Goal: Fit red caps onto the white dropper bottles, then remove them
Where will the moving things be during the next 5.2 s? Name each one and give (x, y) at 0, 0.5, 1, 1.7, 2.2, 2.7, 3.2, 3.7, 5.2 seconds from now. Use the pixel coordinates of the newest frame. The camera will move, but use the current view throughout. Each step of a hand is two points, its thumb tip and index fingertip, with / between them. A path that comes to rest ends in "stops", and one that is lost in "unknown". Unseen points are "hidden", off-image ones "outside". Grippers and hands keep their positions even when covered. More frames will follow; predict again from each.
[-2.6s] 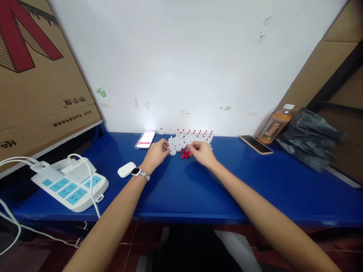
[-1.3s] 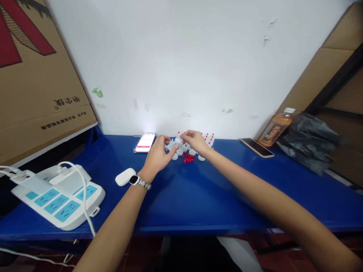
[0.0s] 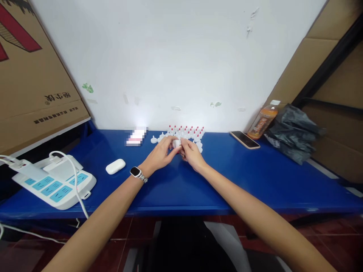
white dropper bottle: (177, 144) (173, 144) (172, 143) (168, 149) (162, 149) (157, 155) hidden hidden hidden
left hand: (179, 147)/(179, 142) (173, 136)/(171, 151) (167, 135)/(170, 142) (171, 153)/(170, 147) (170, 152)/(168, 148) (163, 153)/(159, 153) (162, 147)/(160, 147) (166, 145)/(162, 144) (164, 146)/(163, 146)
right hand: (181, 138)/(182, 149) (176, 142)/(179, 154) (182, 139)/(185, 152) (180, 146)/(181, 150) (180, 147)/(181, 153) (177, 144)/(179, 148) (171, 140)/(172, 141) (172, 141)/(170, 141) (174, 139)/(174, 141)

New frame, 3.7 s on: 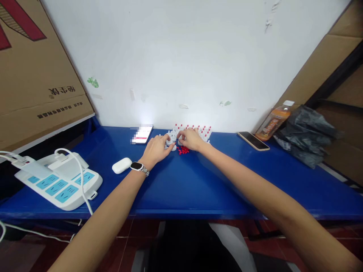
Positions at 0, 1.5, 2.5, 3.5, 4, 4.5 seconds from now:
white dropper bottle: hidden hidden (179, 130) (185, 141) (173, 133) (180, 138)
left hand: (175, 144)/(170, 142) (172, 145)/(171, 144) (174, 132)/(172, 135) (187, 145)/(186, 144) (179, 136)/(177, 134) (180, 144)/(181, 131)
right hand: (180, 140)/(178, 139) (182, 138)/(182, 140) (179, 125)/(180, 127) (188, 138)/(191, 143) (199, 131)/(199, 142) (184, 139)/(183, 136)

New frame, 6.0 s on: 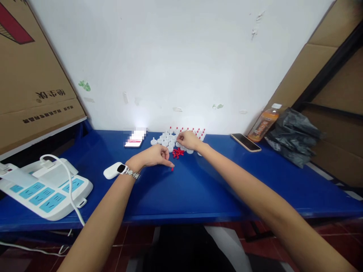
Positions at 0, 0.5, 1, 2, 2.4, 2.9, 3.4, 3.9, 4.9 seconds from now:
white dropper bottle: hidden hidden hidden (178, 134) (179, 144) (180, 143) (170, 142) (172, 142) (182, 139)
small red cap: (172, 169) (175, 157) hidden hidden hidden hidden hidden hidden hidden
left hand: (175, 167)/(167, 162) (177, 157)/(175, 159) (174, 155)/(172, 155) (177, 145)/(172, 137) (182, 148)/(184, 142) (184, 148)/(186, 141) (173, 145)/(172, 140) (177, 146)/(175, 137) (180, 148)/(177, 145)
right hand: (180, 141)/(178, 142) (183, 140)/(182, 142) (184, 139)/(183, 141) (181, 130)/(181, 131) (183, 140)/(185, 145) (181, 134)/(187, 146) (178, 144)/(181, 148) (175, 141)/(175, 142) (184, 137)/(182, 139)

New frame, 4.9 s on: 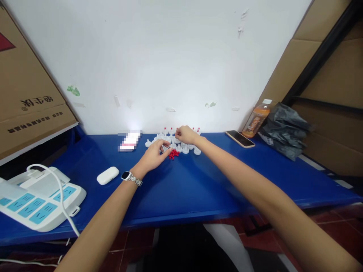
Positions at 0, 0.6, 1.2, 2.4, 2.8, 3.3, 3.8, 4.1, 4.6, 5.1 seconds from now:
white dropper bottle: hidden hidden (172, 132) (173, 145) (164, 144) (167, 144) (182, 134) (181, 137) hidden hidden
left hand: (174, 149)/(171, 146) (172, 148)/(171, 146) (164, 142)/(166, 143) (176, 149)/(177, 145) (169, 145)/(167, 141) (170, 151)/(169, 140) (170, 149)/(168, 140) (164, 148)/(163, 145) (166, 153)/(162, 154) (164, 149)/(163, 152)
right hand: (178, 137)/(177, 139) (178, 138)/(176, 140) (173, 129)/(174, 129) (175, 140)/(178, 149) (181, 136)/(185, 145) (172, 147)/(170, 143) (185, 132)/(184, 133) (184, 134)/(182, 135) (184, 145)/(182, 146) (185, 151)/(183, 152)

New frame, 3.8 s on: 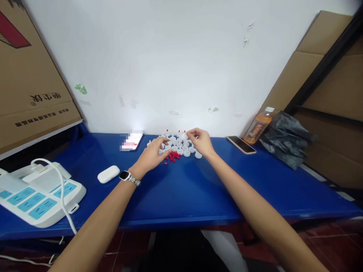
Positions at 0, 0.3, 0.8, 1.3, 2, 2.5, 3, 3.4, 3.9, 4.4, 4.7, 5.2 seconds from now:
small red cap: (166, 163) (166, 163) (166, 163) (166, 163) (166, 163) (166, 163) (166, 163) (166, 163) (173, 168) (172, 155) hidden hidden
left hand: (172, 151)/(171, 142) (165, 149)/(165, 146) (167, 155)/(163, 156) (165, 151)/(164, 153) (164, 147)/(160, 150) (176, 149)/(167, 150) (175, 146)/(168, 149) (185, 159)/(176, 162) (175, 170)/(173, 170) (173, 154)/(174, 154) (168, 152)/(165, 155) (167, 152)/(164, 157)
right hand: (187, 135)/(187, 136) (186, 137)/(184, 138) (186, 147)/(184, 149) (187, 154)/(184, 155) (182, 147)/(179, 147) (185, 145)/(183, 144) (199, 142)/(196, 144) (207, 154)/(205, 149) (185, 163)/(184, 164) (187, 162)/(186, 164) (182, 144)/(181, 145) (167, 132)/(167, 131)

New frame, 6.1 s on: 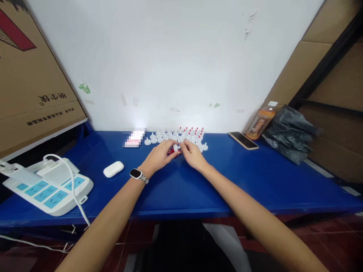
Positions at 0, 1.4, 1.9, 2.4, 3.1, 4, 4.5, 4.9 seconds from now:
white dropper bottle: (176, 147) (165, 145) (163, 143) (159, 137) hidden hidden hidden hidden
small red cap: (180, 144) (180, 148) (177, 150) hidden hidden hidden hidden hidden
left hand: (180, 152)/(179, 146) (169, 149)/(167, 142) (166, 146)/(164, 146) (162, 139)/(160, 140) (167, 140)/(168, 140) (173, 138)/(170, 139) (176, 140)/(172, 143) (181, 142)/(175, 136)
right hand: (180, 142)/(184, 150) (180, 148)/(180, 150) (178, 150)/(179, 154) (179, 149)/(180, 153) (175, 138)/(172, 137) (194, 130)/(193, 131) (185, 130)/(185, 129) (185, 131)/(185, 133)

